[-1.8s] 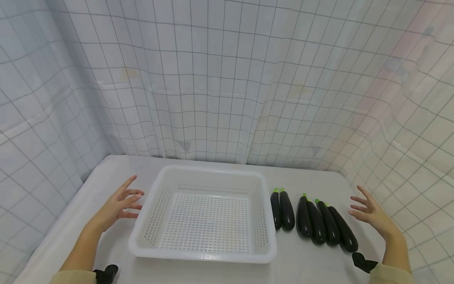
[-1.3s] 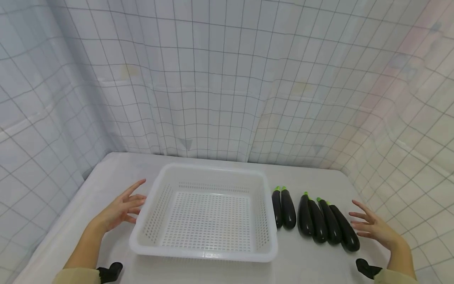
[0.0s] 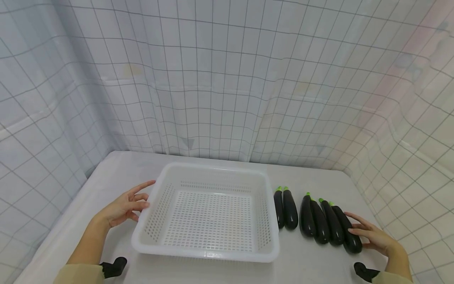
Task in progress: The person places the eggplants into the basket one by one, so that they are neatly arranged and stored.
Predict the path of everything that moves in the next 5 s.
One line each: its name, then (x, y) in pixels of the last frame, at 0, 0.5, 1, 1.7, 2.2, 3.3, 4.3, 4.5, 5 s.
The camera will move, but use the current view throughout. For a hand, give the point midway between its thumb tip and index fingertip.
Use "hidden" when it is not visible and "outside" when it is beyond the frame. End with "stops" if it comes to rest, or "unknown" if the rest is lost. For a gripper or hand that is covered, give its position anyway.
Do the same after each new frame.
dark purple eggplant: (348, 229) (349, 225) (345, 211) (326, 194) (302, 190) (239, 184) (195, 186) (189, 190) (178, 201)
right hand: (339, 220) (341, 216) (340, 202) (321, 187) (296, 182) (235, 174) (191, 178) (185, 182) (174, 194)

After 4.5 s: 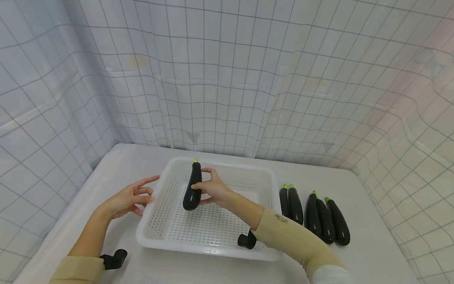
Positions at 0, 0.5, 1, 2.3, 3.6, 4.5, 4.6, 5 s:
dark purple eggplant: (194, 186) (182, 197) (180, 204) (176, 208) stops
right hand: (190, 178) (178, 189) (176, 196) (173, 199) (200, 164) (242, 163) (248, 162) (272, 166)

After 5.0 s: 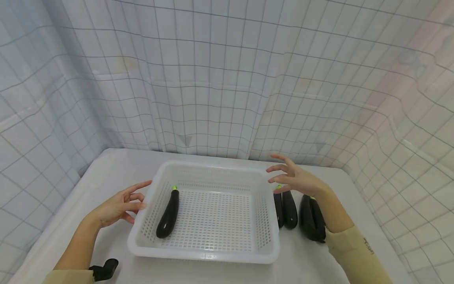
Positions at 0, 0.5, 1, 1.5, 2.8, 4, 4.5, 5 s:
dark purple eggplant: (332, 218) (332, 218) (332, 218) (332, 218) (332, 218) (334, 219) (333, 206) (318, 190)
right hand: (265, 167) (302, 176) (325, 187) (336, 197) (330, 213) (332, 212) (335, 203) (325, 188)

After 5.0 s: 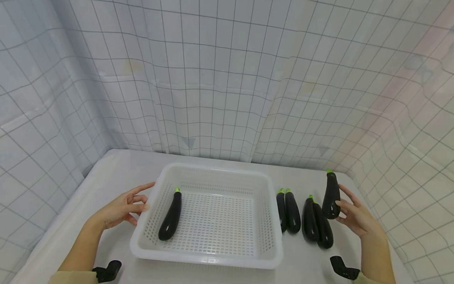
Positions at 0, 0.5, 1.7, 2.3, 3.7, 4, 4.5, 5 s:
dark purple eggplant: (331, 195) (315, 182) (250, 175) (223, 182) (193, 203) (191, 207) (190, 212) (187, 215)
right hand: (329, 192) (313, 179) (247, 171) (219, 176) (188, 197) (186, 201) (185, 206) (181, 207)

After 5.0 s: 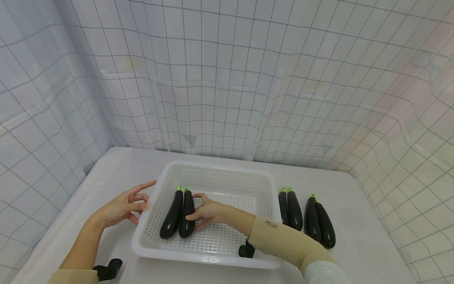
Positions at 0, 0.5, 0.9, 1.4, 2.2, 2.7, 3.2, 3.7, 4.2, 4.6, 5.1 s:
right hand: (182, 206) (182, 207) (182, 206) (193, 186) (223, 159) (249, 153) (270, 158) (289, 168) (310, 176) (324, 185) (333, 200)

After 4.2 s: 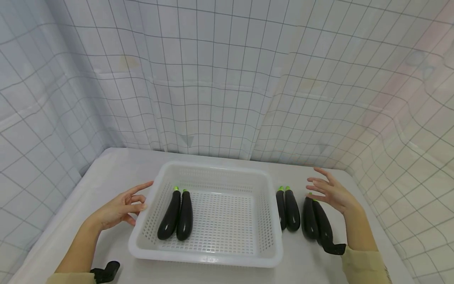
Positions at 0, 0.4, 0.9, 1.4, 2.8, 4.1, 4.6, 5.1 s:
dark purple eggplant: (323, 223) (323, 223) (323, 223) (323, 223) (322, 225) (327, 216) (325, 209) (317, 198)
right hand: (307, 175) (321, 184) (330, 198) (326, 205) (318, 215) (323, 208) (321, 202) (314, 190)

